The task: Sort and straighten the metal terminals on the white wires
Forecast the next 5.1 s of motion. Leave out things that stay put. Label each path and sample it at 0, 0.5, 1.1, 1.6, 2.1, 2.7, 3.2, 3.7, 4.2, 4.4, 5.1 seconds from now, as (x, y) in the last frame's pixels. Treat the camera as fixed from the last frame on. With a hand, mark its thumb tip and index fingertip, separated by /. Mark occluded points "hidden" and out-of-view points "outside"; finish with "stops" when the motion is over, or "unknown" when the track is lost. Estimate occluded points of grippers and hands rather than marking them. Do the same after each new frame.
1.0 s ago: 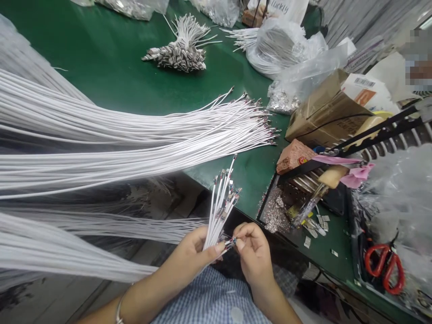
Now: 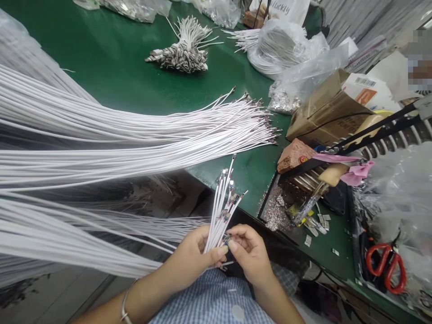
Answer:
small bunch of white wires with metal terminals: (217, 227) (214, 224) (217, 227) (220, 227) (222, 225) (218, 229) (220, 230) (221, 230) (221, 230) (221, 231) (224, 233)
left hand: (229, 250)/(226, 242) (229, 244)/(222, 239) (231, 249)/(223, 243) (232, 249)/(230, 242) (227, 241)/(227, 233) (227, 240)/(224, 254) (230, 243)/(232, 237) (231, 245)/(232, 243) (230, 245)/(231, 240) (230, 246)/(232, 236) (232, 246)/(232, 249)
right hand: (231, 243)/(230, 238) (224, 270)/(226, 262) (233, 247)/(232, 245) (235, 244)/(238, 250) (233, 245)/(233, 250) (231, 233)/(230, 239) (231, 239)/(234, 247) (233, 239)/(238, 242) (237, 233)/(239, 245) (231, 238)/(231, 234) (237, 239)/(240, 247)

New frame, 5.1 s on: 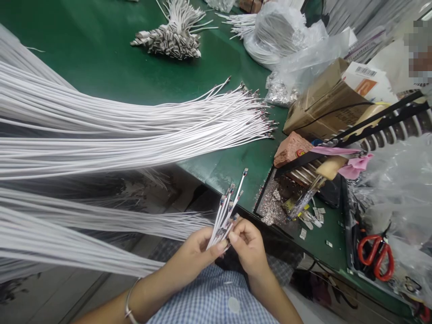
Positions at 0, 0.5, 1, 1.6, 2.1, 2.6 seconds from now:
left hand: (226, 243)/(227, 245) (225, 242)/(225, 243) (226, 241)/(229, 243) (228, 242)/(231, 240) (227, 241)/(228, 238) (223, 237)/(227, 230)
right hand: (231, 235)/(234, 243) (229, 233)/(233, 240) (227, 234)/(232, 234) (230, 230)/(233, 235) (229, 234)/(232, 237) (232, 232)/(230, 238)

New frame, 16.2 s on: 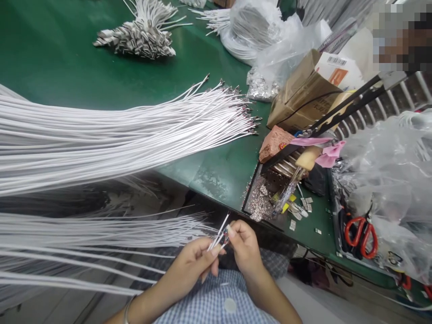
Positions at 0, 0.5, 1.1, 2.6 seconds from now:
thick bunch of white wires with metal terminals: (142, 160) (142, 160) (142, 160) (49, 169)
left hand: (221, 248)/(224, 255) (221, 244)/(224, 257) (221, 246)/(226, 261) (16, 186)/outside
right hand: (229, 230)/(229, 240) (233, 229)/(231, 238) (230, 233)/(230, 239) (235, 240)/(233, 241)

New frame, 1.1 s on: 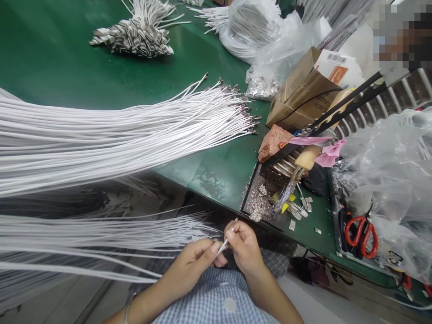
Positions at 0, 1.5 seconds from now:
thick bunch of white wires with metal terminals: (142, 161) (53, 171)
left hand: (220, 247)/(225, 262) (6, 189)/outside

